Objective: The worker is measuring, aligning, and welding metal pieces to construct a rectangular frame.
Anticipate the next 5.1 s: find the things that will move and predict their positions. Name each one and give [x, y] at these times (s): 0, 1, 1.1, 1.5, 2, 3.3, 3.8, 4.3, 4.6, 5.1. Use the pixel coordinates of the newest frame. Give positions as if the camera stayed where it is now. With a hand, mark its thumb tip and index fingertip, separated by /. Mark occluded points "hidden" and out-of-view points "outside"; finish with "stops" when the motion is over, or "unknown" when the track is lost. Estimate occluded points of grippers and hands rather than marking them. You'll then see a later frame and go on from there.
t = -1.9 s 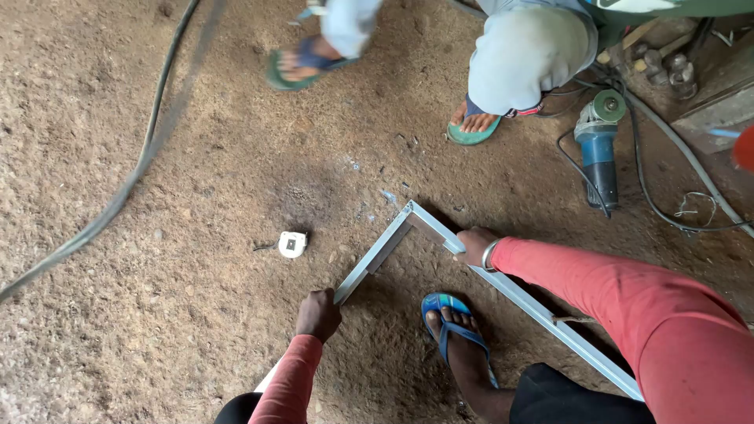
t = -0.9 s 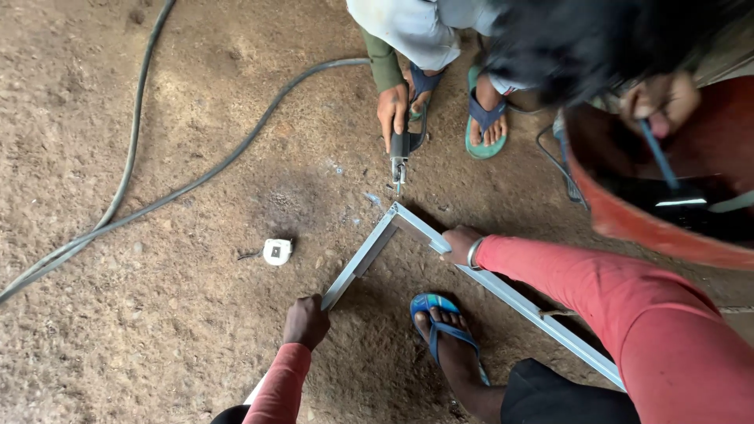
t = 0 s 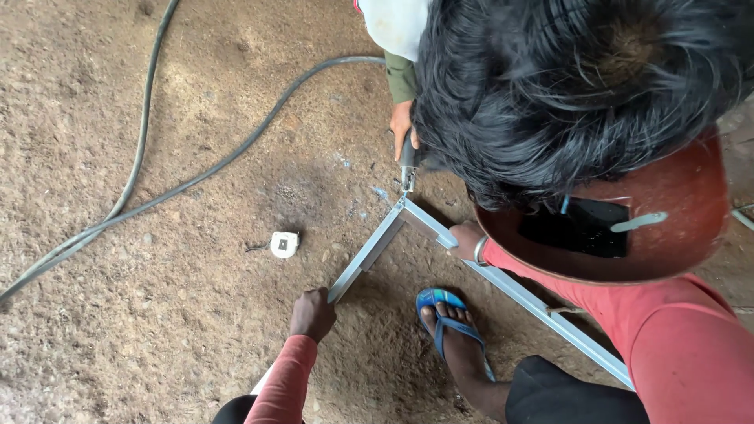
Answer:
rectangular metal frame: [419, 214] [432, 229] [432, 228] [434, 228] [432, 224] [418, 214] [412, 209] stops
metal try square: [405, 219] hidden hidden hidden [428, 233] [402, 224] stops
right hand: [449, 254]/[458, 242] [450, 256]/[456, 246] [450, 254]/[453, 243] [450, 253]/[457, 242] [450, 253]/[459, 240] [447, 257]/[454, 242] [415, 233]/[426, 219] stops

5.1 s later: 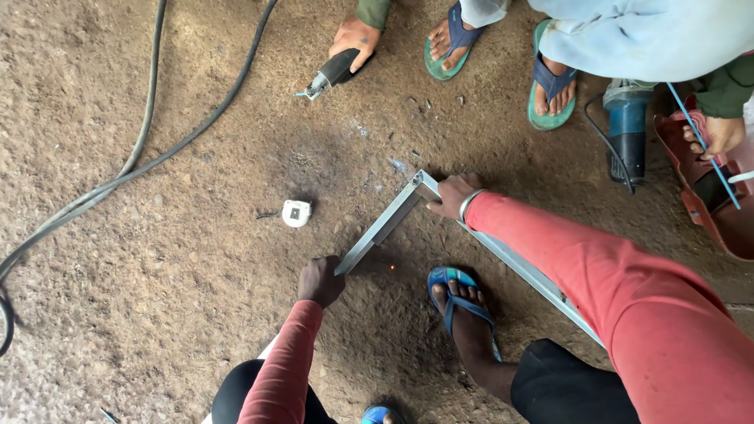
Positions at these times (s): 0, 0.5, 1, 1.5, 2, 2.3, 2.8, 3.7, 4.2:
rectangular metal frame: [430, 184] [430, 182] [430, 183] [435, 188] [434, 188] [436, 188] [437, 188] [440, 191] [442, 194]
metal try square: [415, 199] [414, 199] [414, 200] [410, 201] [408, 200] [411, 200] [414, 196] [391, 250] [494, 129]
right hand: [429, 208]/[445, 197] [429, 206]/[447, 198] [429, 206]/[445, 197] [399, 222]/[403, 222] [389, 219]/[401, 225] [391, 215]/[402, 222] [398, 221]/[406, 220] [412, 274]/[414, 268] [490, 148]/[495, 138]

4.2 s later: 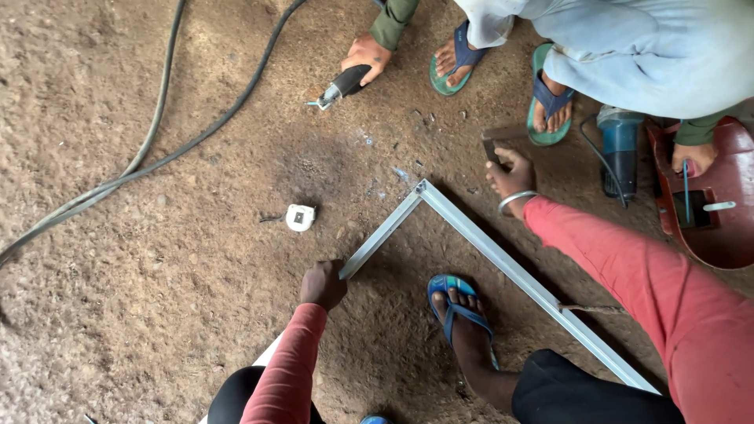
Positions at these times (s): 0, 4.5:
rectangular metal frame: [441, 204] outside
white tape measure: [299, 217] [193, 416]
left hand: [342, 279]/[345, 269] outside
right hand: [487, 162]/[492, 152] outside

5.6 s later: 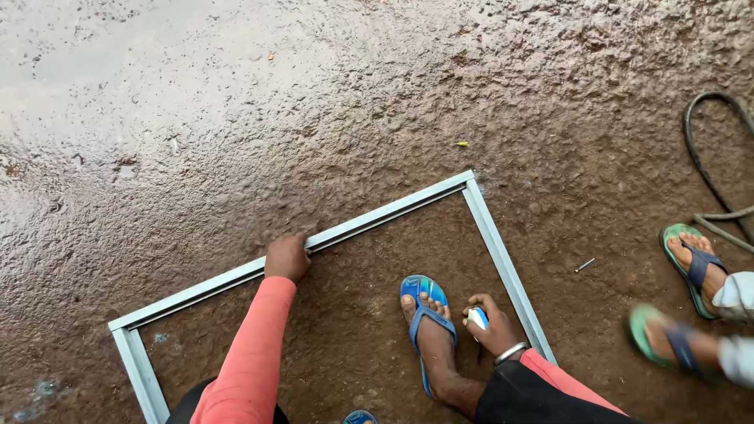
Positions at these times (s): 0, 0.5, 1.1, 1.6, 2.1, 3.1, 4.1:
rectangular metal frame: [363, 221] [367, 220] [368, 222] [370, 222] [373, 221] [379, 218] [487, 169]
white tape measure: [476, 318] [480, 318] [481, 318] [481, 319] [482, 319] [477, 285] [346, 227]
left hand: [307, 253]/[302, 246] [307, 253]/[302, 244] [305, 252]/[301, 245] [307, 252]/[302, 244] [306, 251]/[303, 242] [309, 253]/[304, 245] [350, 231]/[341, 227]
right hand: [465, 320]/[471, 301] [469, 320]/[474, 301] [470, 321]/[475, 302] [469, 322]/[473, 307] [470, 321]/[474, 308] [466, 292]/[468, 270] [495, 385]/[502, 368]

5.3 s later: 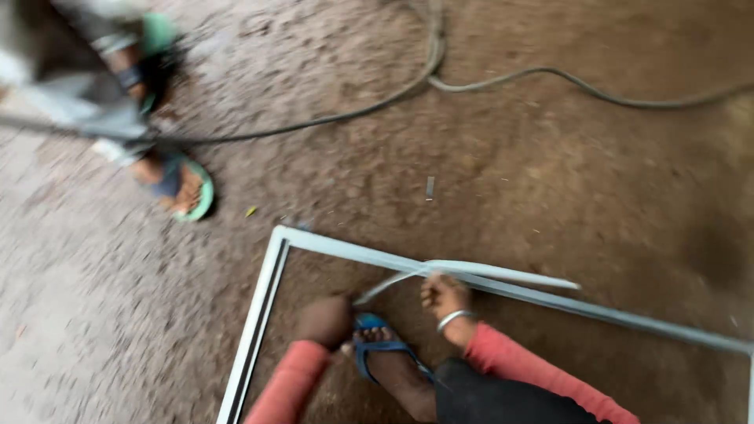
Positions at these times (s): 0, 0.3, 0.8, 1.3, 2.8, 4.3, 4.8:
rectangular metal frame: [365, 256] [365, 256] [365, 256] [365, 256] [365, 256] [337, 266] [340, 265]
white tape measure: [349, 306] [306, 295] [345, 278] [324, 256] [247, 238] [234, 244] [235, 245]
left hand: [346, 310]/[349, 309] [315, 297]/[310, 295] [350, 284]/[349, 267] [330, 271]/[326, 257] [254, 235]/[249, 241] [253, 244]/[246, 245] [253, 245]/[246, 247]
right hand: [436, 275]/[432, 281] [469, 289]/[462, 289] [553, 267]/[546, 280] [638, 329]/[621, 326] [298, 297]/[289, 282] [268, 325]/[263, 313] [268, 326]/[259, 312]

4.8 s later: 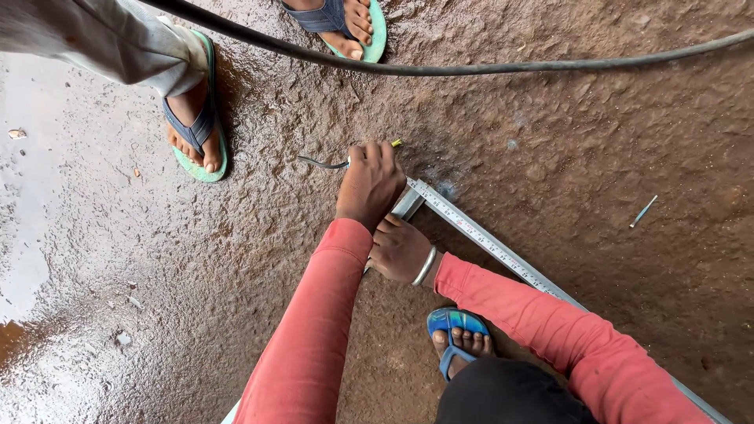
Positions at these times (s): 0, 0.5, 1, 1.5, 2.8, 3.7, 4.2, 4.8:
rectangular metal frame: [459, 224] [464, 223] [454, 211] [464, 222] [452, 199] stops
white tape measure: [363, 164] [393, 206] [378, 217] [297, 286] [291, 298] stops
left hand: [382, 172]/[373, 170] [408, 210]/[400, 200] [382, 222]/[375, 216] [308, 274]/[281, 262] [345, 288]/[338, 278] stops
right hand: [367, 264]/[363, 246] [366, 263]/[360, 244] [374, 254]/[367, 243] [372, 264]/[362, 240] [519, 263]/[531, 246] stops

